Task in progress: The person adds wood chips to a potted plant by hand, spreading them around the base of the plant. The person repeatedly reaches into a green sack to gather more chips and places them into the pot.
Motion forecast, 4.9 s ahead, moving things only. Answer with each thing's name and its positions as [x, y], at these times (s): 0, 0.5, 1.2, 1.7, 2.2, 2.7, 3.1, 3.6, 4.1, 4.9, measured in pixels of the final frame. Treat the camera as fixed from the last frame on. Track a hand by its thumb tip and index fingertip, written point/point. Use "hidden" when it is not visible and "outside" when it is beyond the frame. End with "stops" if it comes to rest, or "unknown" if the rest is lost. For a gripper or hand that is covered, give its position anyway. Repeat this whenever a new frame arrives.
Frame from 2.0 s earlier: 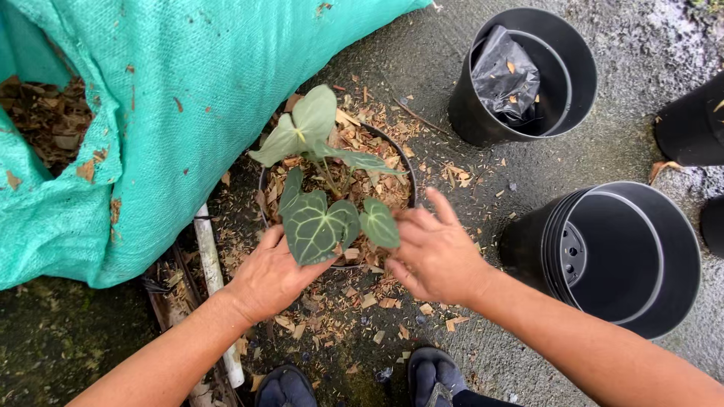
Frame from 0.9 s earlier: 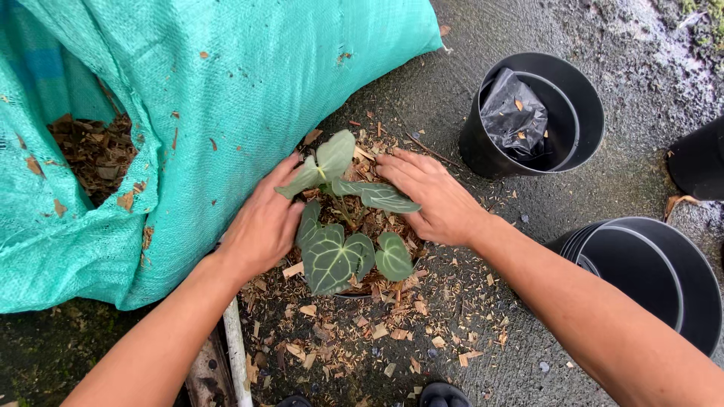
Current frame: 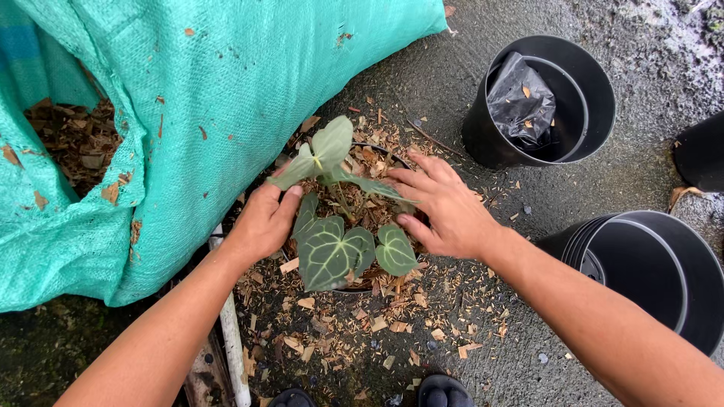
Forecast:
black pot with heart-leaved plant: [352, 216] [349, 214] [351, 213] [351, 213] [353, 212] [358, 206] [370, 190] stops
left hand: [300, 188]/[308, 174] [282, 222]/[290, 212] [325, 311]/[331, 282] [269, 233]/[271, 219] [304, 199]/[314, 175] [300, 192]/[312, 176] [321, 218]/[318, 178] [132, 130]/[106, 95] [222, 221]/[186, 161] [225, 239]/[211, 187]
right hand: [409, 218]/[393, 186] [418, 265]/[408, 232] [393, 309]/[380, 276] [430, 261]/[425, 244] [395, 185]/[378, 160] [436, 197]/[422, 171] [448, 234]/[443, 215] [334, 134]/[311, 111] [82, 111]/[83, 109] [177, 133]/[155, 107]

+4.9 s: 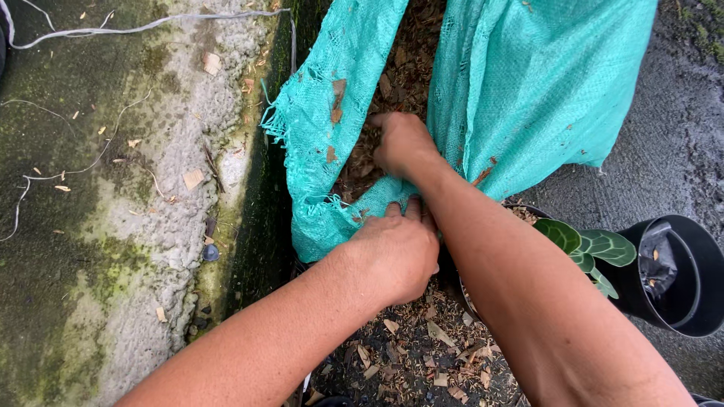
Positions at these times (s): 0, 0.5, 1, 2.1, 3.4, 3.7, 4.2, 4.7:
handful of wood chips: [382, 141] [387, 117] [603, 209] [491, 333] [488, 338] hidden hidden hidden
left hand: [420, 272]/[419, 221] [388, 239]/[400, 197] [465, 318]/[454, 306] [491, 315]/[523, 292] [458, 345]/[481, 305] [463, 333]/[474, 276] [453, 348]/[468, 326] [452, 335]/[462, 313]
right hand: [384, 153]/[378, 125] [378, 92]/[376, 96] [602, 235]/[594, 195] [493, 354]/[500, 304] [538, 376]/[548, 338] [535, 360]/[553, 312] [508, 387]/[507, 352] [533, 382]/[535, 359]

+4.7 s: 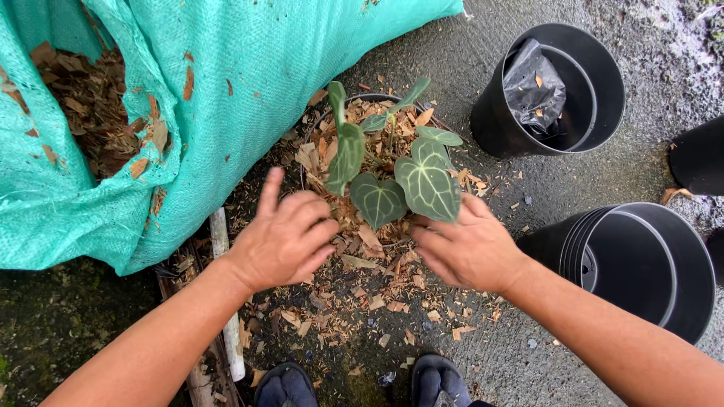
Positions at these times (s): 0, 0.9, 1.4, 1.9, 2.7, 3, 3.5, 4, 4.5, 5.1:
small bunch of wood chips: hidden hidden hidden hidden hidden [348, 271] [421, 275] [363, 255] hidden hidden
left hand: [332, 248]/[331, 223] [320, 233]/[323, 216] [334, 250]/[340, 246] [336, 243]/[340, 246] [341, 245]/[344, 227] [343, 244]/[346, 223] [356, 248]/[356, 232] [331, 228]/[336, 211] [342, 257]/[354, 229] [334, 296]/[354, 261]
right hand: [424, 254]/[417, 231] [430, 244]/[427, 219] [415, 250]/[398, 233] [421, 249]/[409, 240] [371, 288]/[348, 266] [352, 287]/[324, 266] [437, 288]/[418, 275] [385, 265]/[367, 239] [397, 285]/[388, 256] [403, 267]/[420, 272]

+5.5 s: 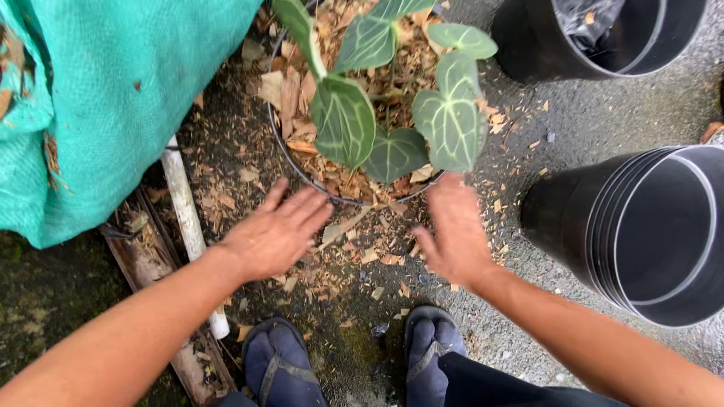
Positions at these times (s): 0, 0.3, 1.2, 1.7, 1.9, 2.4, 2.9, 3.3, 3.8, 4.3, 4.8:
black pot with heart-leaved plant: [371, 99] [371, 99] [371, 99] [371, 99] [371, 99] [371, 99] [371, 99] [366, 110] [370, 102] [381, 96] [385, 111]
leaf-shaped tan wood chip: [338, 230] [338, 230] [333, 214] [355, 226] [363, 230] [381, 239] [356, 237] [336, 235] [396, 245] [373, 255] [348, 231]
left hand: [306, 240]/[331, 201] [312, 255]/[338, 215] [271, 229]/[274, 174] [317, 217]/[311, 178] [327, 214]/[325, 179] [336, 254]/[365, 221] [316, 227]/[322, 208] [277, 167]/[296, 150] [247, 113]/[254, 87] [300, 129]/[301, 115] [307, 185]/[301, 147]
right hand: [417, 233]/[427, 192] [413, 249]/[435, 202] [336, 292]/[308, 257] [392, 211]/[404, 181] [379, 218]/[394, 202] [395, 267]/[397, 229] [367, 249]/[369, 212] [369, 257]/[348, 220] [429, 249]/[408, 228] [401, 251]/[381, 239] [380, 223]/[359, 184]

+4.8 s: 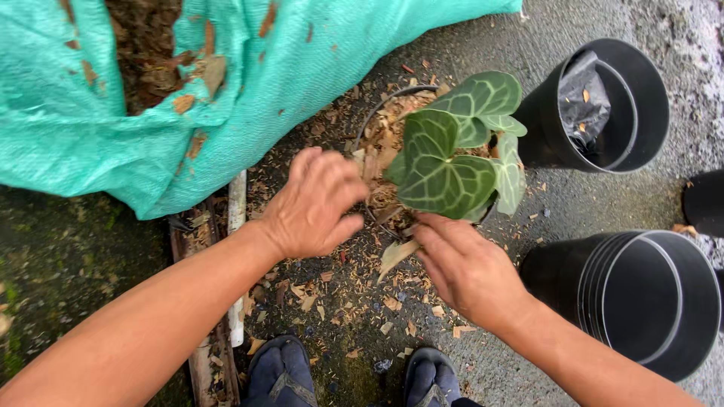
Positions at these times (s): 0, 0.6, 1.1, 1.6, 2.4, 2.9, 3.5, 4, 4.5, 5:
left hand: [360, 217]/[362, 187] [366, 244]/[375, 222] [361, 229]/[356, 213] [365, 185]/[366, 168] [379, 136]/[430, 102] [394, 188]/[414, 143] [399, 187]/[422, 158] [378, 204]/[407, 154] [397, 225]/[417, 136] [393, 224]/[404, 123]
right hand: [419, 255]/[410, 220] [440, 267]/[439, 239] [461, 258]/[468, 236] [484, 236]/[495, 202] [460, 203]/[472, 119] [445, 212]/[458, 130] [454, 193]/[457, 166] [465, 220]/[466, 166] [424, 241]/[444, 164] [444, 230]/[465, 160]

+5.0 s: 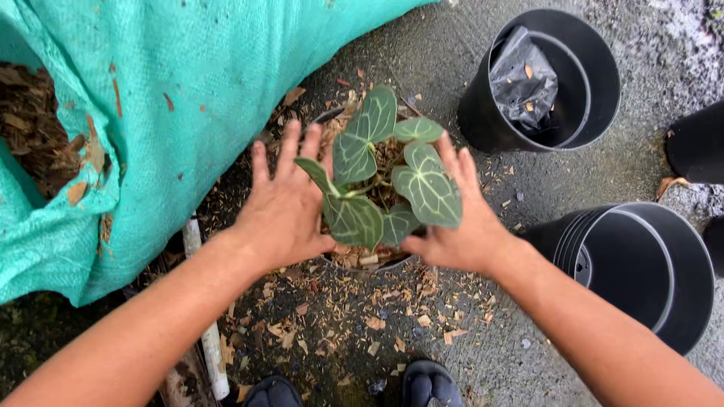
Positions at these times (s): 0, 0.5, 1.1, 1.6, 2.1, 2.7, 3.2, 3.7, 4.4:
black pot with heart-leaved plant: [368, 187] [368, 187] [368, 187] [368, 187] [368, 187] [366, 193] [375, 222] [376, 223] [375, 209]
left hand: [343, 244]/[332, 140] [316, 262]/[310, 234] [320, 272]/[317, 256] [308, 288]/[331, 262] [310, 270]/[310, 236] [294, 194]/[300, 186] [314, 189]/[322, 158] [306, 202]/[327, 163] [307, 210]/[325, 195]
right hand: [396, 241]/[401, 166] [421, 268]/[418, 238] [412, 280]/[407, 258] [386, 296]/[381, 263] [419, 278]/[414, 239] [424, 205]/[416, 156] [425, 205]/[408, 164] [446, 170]/[429, 156] [438, 172]/[419, 154]

